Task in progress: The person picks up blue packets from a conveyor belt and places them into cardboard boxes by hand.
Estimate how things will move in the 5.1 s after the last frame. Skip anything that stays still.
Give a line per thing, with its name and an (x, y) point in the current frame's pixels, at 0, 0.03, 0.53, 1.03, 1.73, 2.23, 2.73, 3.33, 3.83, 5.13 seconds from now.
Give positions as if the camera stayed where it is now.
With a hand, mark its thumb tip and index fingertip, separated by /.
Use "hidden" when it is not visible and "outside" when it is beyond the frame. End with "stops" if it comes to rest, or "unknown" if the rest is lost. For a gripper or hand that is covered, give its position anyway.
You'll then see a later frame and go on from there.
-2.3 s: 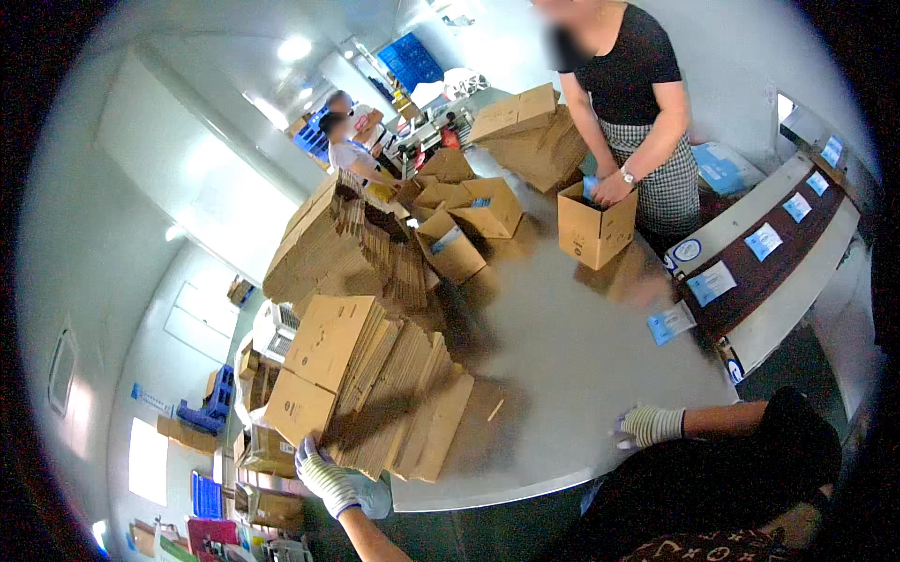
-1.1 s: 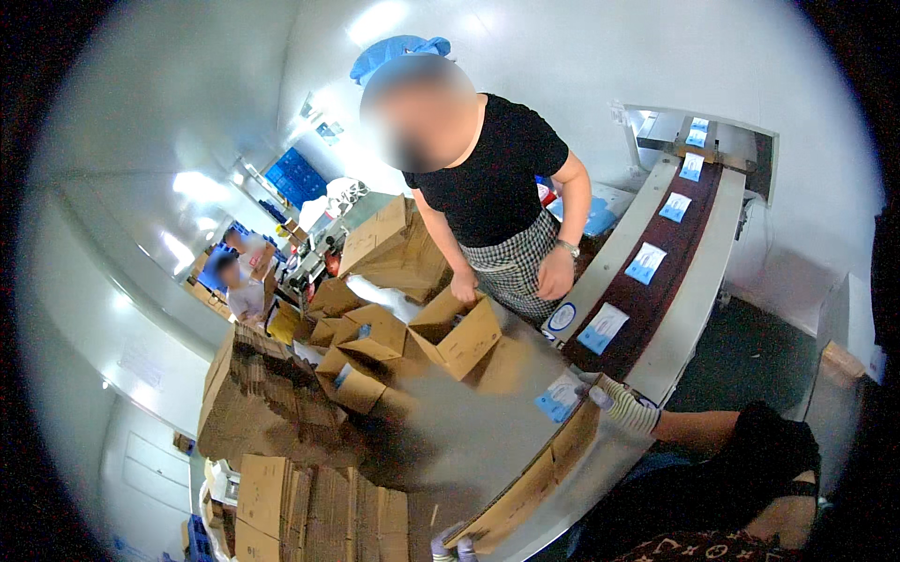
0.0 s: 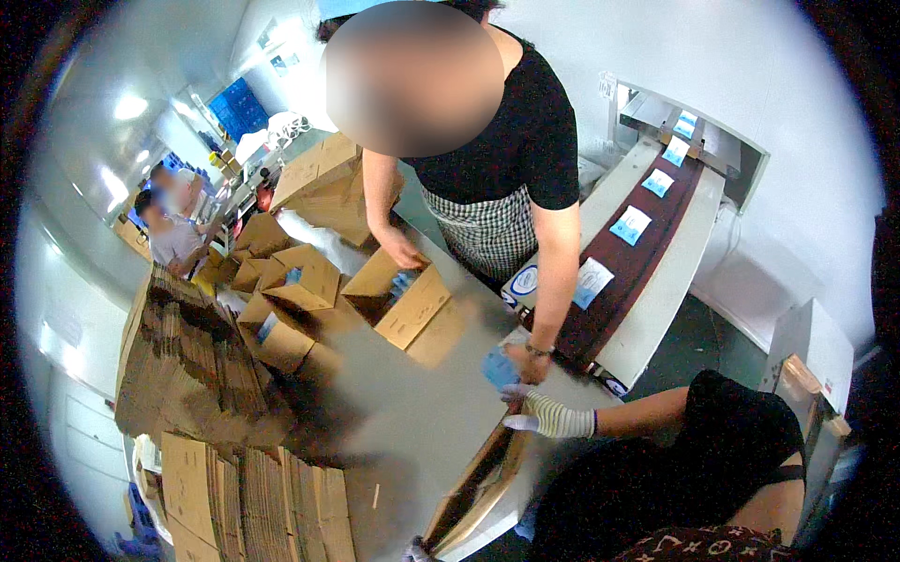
brown cardboard box: (475, 485) (471, 488) (489, 508) (500, 506) (450, 488) (473, 484) (479, 488) (452, 486) stops
left hand: (412, 550)/(417, 543) (411, 550)/(416, 543) (472, 549)/(449, 541) (512, 524)/(502, 522) (471, 513)/(466, 514) (496, 534)/(483, 525) (480, 538)/(477, 535) (504, 530)/(493, 530) (508, 519)/(493, 526) (506, 513)/(495, 521)
right hand: (509, 427)/(503, 395) (507, 431)/(501, 397) (498, 480)/(484, 433) (508, 478)/(492, 450) (520, 434)/(523, 398) (504, 504)/(481, 495) (503, 500)/(502, 475) (511, 509)/(516, 504) (506, 503)/(511, 498) (505, 503)/(508, 495)

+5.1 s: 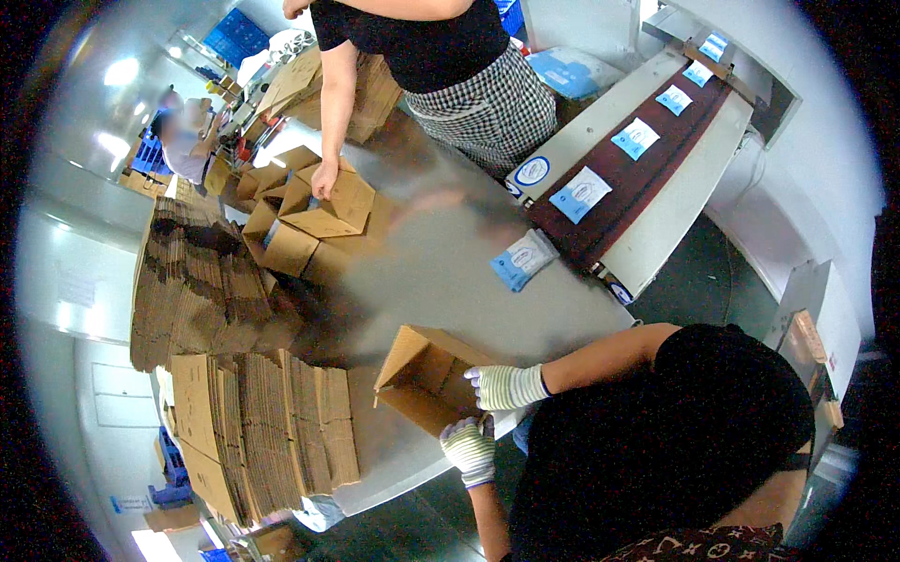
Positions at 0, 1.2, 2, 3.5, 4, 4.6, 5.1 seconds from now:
brown cardboard box: (436, 381) (446, 388) (432, 377) (425, 396) (427, 398) (432, 394) (443, 392)
bunch of blue packets: (523, 260) (535, 279) (451, 412) (457, 398) stops
bunch of blue packets: hidden hidden (518, 279) (518, 279) (518, 279) (533, 350) (428, 423)
right hand: (488, 407)/(491, 399) (541, 280)/(540, 269) (455, 404)/(443, 394) (530, 320)/(528, 308) (533, 245)/(525, 238) (549, 351)/(538, 332) (447, 424)/(430, 418)

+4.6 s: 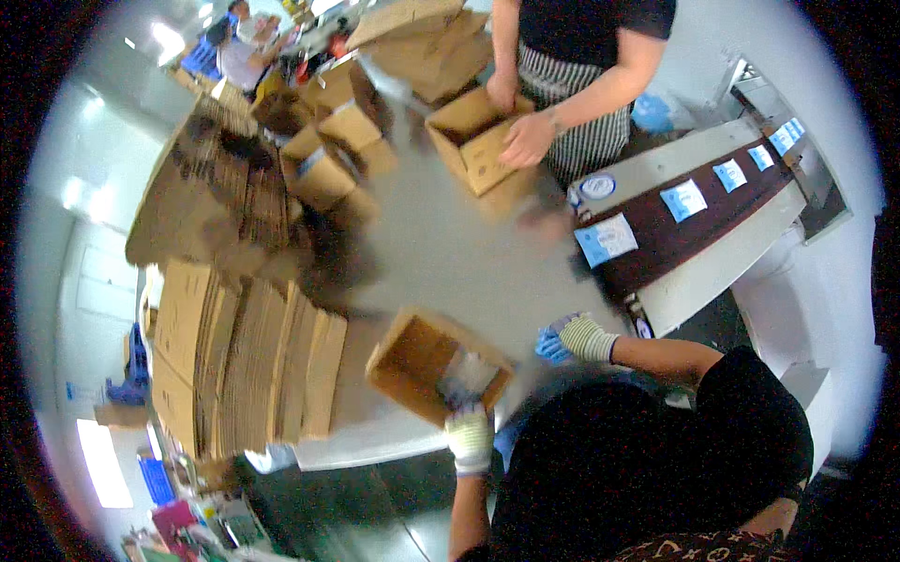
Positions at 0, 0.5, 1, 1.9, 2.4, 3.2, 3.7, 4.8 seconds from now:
bunch of blue packets: (558, 341) (441, 396) (454, 372) (442, 365) stops
bunch of blue packets: hidden (565, 272) (565, 272) (565, 272) (565, 272) (548, 345) (490, 411) (457, 335)
left hand: (488, 412)/(479, 414) (495, 417)/(490, 413) (503, 419)/(498, 418) (480, 403)/(471, 408) (480, 406)/(472, 410) (481, 407)/(476, 407) (485, 416)/(482, 408) (466, 423)/(458, 404)
right hand: (566, 350)/(559, 330) (456, 401)/(439, 392) (468, 395)/(442, 377) (579, 244)/(574, 223) (578, 244)/(572, 227) (557, 351)/(549, 328) (507, 428)/(489, 435) (484, 421)/(489, 414)

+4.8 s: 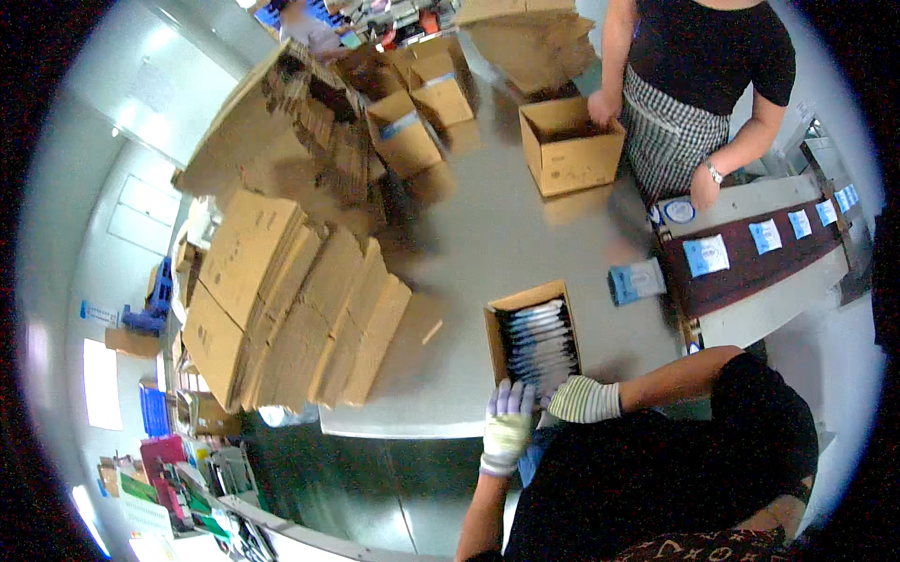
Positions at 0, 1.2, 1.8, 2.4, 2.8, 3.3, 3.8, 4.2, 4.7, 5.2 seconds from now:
brown cardboard box: (534, 344) (463, 106) stops
brown cardboard box: (239, 295) (219, 296) (646, 187) (604, 346) (585, 351) (572, 375) (578, 377) (530, 343) (559, 353) (546, 334)
left hand: (532, 411)/(528, 390) (236, 405)/(222, 388) outside/(368, 548) (484, 425)/(488, 421) (470, 428)/(476, 425) (531, 434)/(517, 420) (576, 379)/(564, 372) (475, 385)/(482, 373) (482, 426)/(458, 417) (547, 400)/(545, 397)
right hand: (551, 410)/(555, 403) (610, 369)/(605, 353) (616, 296)/(610, 253) (633, 281)/(631, 260) (609, 299)/(607, 286) (572, 358)/(575, 307) (579, 341)/(581, 312) (616, 329)/(618, 283) (572, 383)/(559, 369) (570, 401)/(569, 391)

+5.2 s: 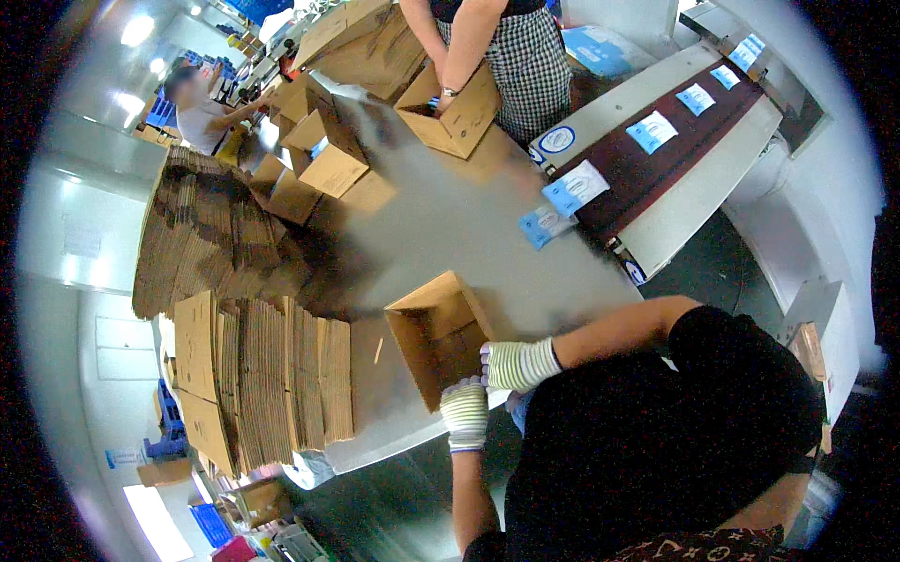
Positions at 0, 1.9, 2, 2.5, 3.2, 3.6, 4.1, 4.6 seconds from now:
brown cardboard box: (444, 337) (432, 348) (432, 348) (432, 347) (433, 347) (433, 348) (426, 353) (438, 357)
left hand: (478, 391)/(476, 388) (476, 394)/(464, 400) (476, 393)/(464, 400) (478, 394)/(462, 400) (477, 394)/(465, 401) stops
right hand: (498, 388)/(495, 379) (483, 379)/(487, 374) (483, 379)/(487, 374) (484, 378)/(486, 374) (486, 378)/(487, 374) (486, 378)/(488, 374) (485, 378)/(475, 363) (532, 239)/(534, 229)

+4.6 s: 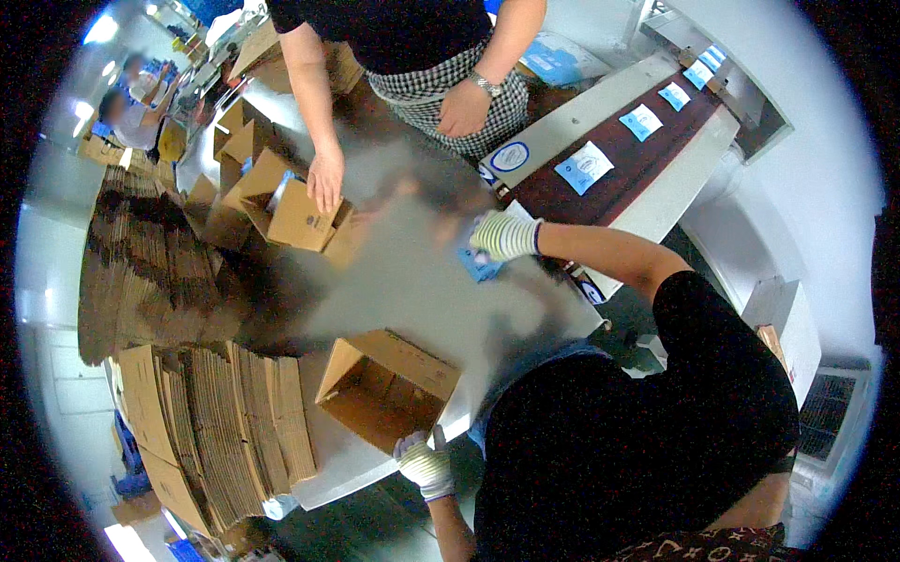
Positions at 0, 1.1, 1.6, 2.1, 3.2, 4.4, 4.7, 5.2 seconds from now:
brown cardboard box: (387, 391) (379, 381) (385, 372) (399, 371) (393, 380) (392, 372) (378, 371) (401, 364)
bunch of blue packets: (485, 253) (497, 331) (411, 410) (429, 377) (422, 383) stops
bunch of blue packets: hidden hidden (496, 287) (496, 287) (485, 263) (496, 342) (433, 369) (404, 370)
left hand: (435, 430)/(425, 436) (428, 419)/(416, 425) (452, 419)/(448, 420) (458, 415)/(455, 415) (451, 417)/(441, 417) (447, 410)/(437, 405) (443, 412)/(436, 409) (460, 413)/(448, 410)
right hand: (482, 262)/(485, 251) (505, 333)/(500, 315) (420, 414)/(399, 398) (431, 396)/(416, 388) (481, 291)/(471, 275) (498, 337)/(495, 324) (459, 381)/(442, 355) (411, 373)/(396, 362)

